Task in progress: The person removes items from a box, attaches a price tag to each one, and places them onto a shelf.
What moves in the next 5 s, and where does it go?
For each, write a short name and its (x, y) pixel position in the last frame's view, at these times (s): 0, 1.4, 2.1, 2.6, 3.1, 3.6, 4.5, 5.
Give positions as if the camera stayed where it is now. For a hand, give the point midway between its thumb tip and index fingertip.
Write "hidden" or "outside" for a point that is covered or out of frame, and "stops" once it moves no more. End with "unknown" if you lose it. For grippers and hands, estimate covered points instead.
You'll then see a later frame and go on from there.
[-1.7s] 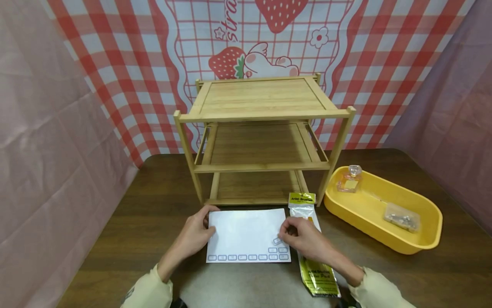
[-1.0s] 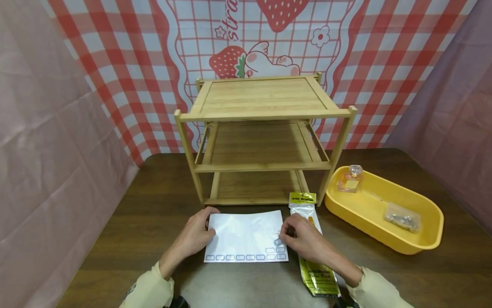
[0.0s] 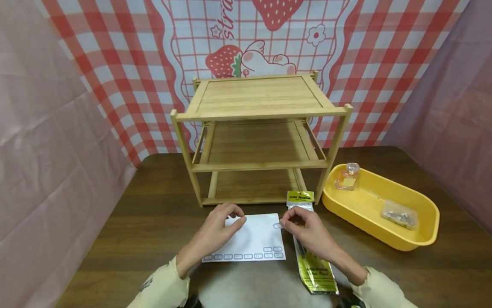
small blue-bordered price tag: (278, 226) (277, 224) (285, 228) (291, 231) (297, 234) (302, 236) (307, 240) (307, 241)
left hand: (250, 218) (278, 221) (284, 225) (291, 227) (296, 230) (300, 233) (307, 236) (307, 238)
right hand: (286, 223) (285, 220) (294, 224) (300, 226) (306, 230) (311, 232) (315, 236) (315, 237)

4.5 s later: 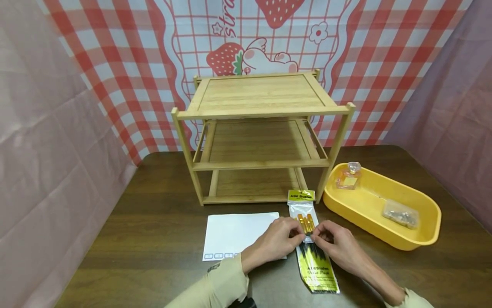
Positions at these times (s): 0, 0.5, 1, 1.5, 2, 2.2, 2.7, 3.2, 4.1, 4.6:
left hand: (308, 235) (308, 237) (307, 238) (308, 239) (307, 239) (307, 239) (306, 239) (300, 225) (295, 219) (290, 224)

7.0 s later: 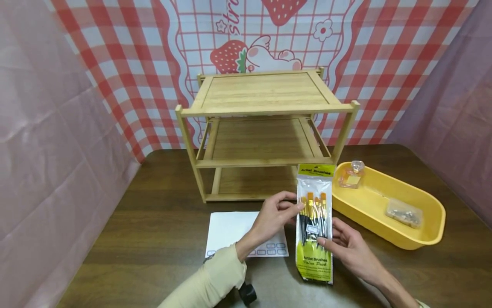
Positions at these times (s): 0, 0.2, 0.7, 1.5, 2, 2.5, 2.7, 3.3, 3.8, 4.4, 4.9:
small blue-bordered price tag: (312, 229) (311, 228) (313, 224) (316, 220) (318, 216) (316, 211) (316, 211) (316, 211) (316, 212) (316, 208) (318, 193)
pack of artist brushes: (314, 222) (313, 221) (315, 217) (318, 213) (321, 208) (319, 203) (319, 204) (319, 203) (319, 204) (319, 199) (323, 183)
left hand: (305, 202) (303, 203) (288, 196) (251, 186) (227, 177) (207, 171) (200, 167) (194, 162) (195, 154) (200, 155) (200, 156)
right hand: (322, 229) (320, 227) (323, 223) (325, 220) (327, 215) (326, 211) (326, 212) (325, 211) (325, 211) (326, 207) (327, 194)

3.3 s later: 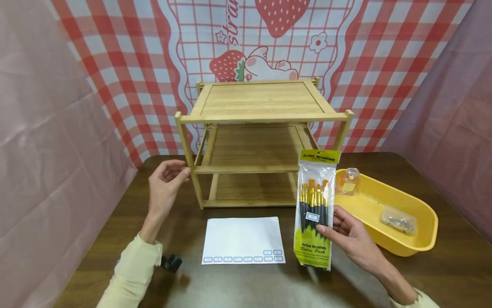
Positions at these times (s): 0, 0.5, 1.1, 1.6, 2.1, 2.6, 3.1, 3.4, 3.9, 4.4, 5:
small blue-bordered price tag: (312, 216) (312, 217) (312, 213) (314, 198) (311, 180) (306, 162) (302, 143) (298, 135) (294, 118) (293, 99) (289, 82)
pack of artist brushes: (315, 209) (315, 210) (315, 204) (318, 188) (315, 168) (311, 149) (308, 128) (304, 120) (299, 101) (298, 82) (294, 64)
right hand: (321, 216) (321, 216) (322, 212) (323, 199) (320, 181) (315, 163) (312, 146) (308, 137) (304, 117) (303, 102) (299, 86)

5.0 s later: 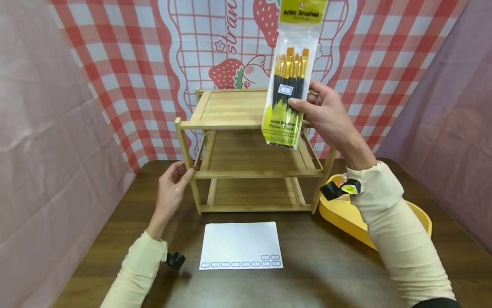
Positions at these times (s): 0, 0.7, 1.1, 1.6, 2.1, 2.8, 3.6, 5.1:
small blue-bordered price tag: (285, 89) (280, 80) (276, 78) (272, 81) (267, 87) (264, 99) stops
pack of artist brushes: (291, 73) (285, 65) (280, 64) (274, 71) (268, 81) (264, 93) (264, 99) (264, 100)
right hand: (295, 93) (290, 84) (285, 84) (280, 88) (277, 92) (276, 96) (277, 100) (298, 119)

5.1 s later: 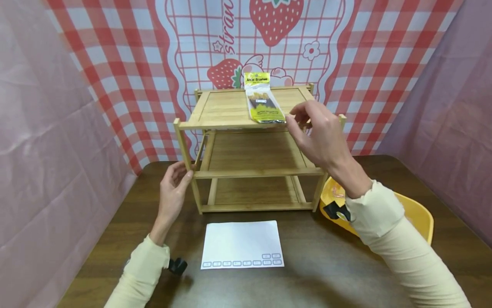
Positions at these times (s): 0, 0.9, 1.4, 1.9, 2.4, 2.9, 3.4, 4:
left hand: (195, 167) (193, 178) (220, 188) (235, 193) (249, 196) (262, 199) (274, 202) (287, 204)
right hand: (295, 117) (311, 166) (329, 177) (342, 184) (354, 186) (360, 187) stops

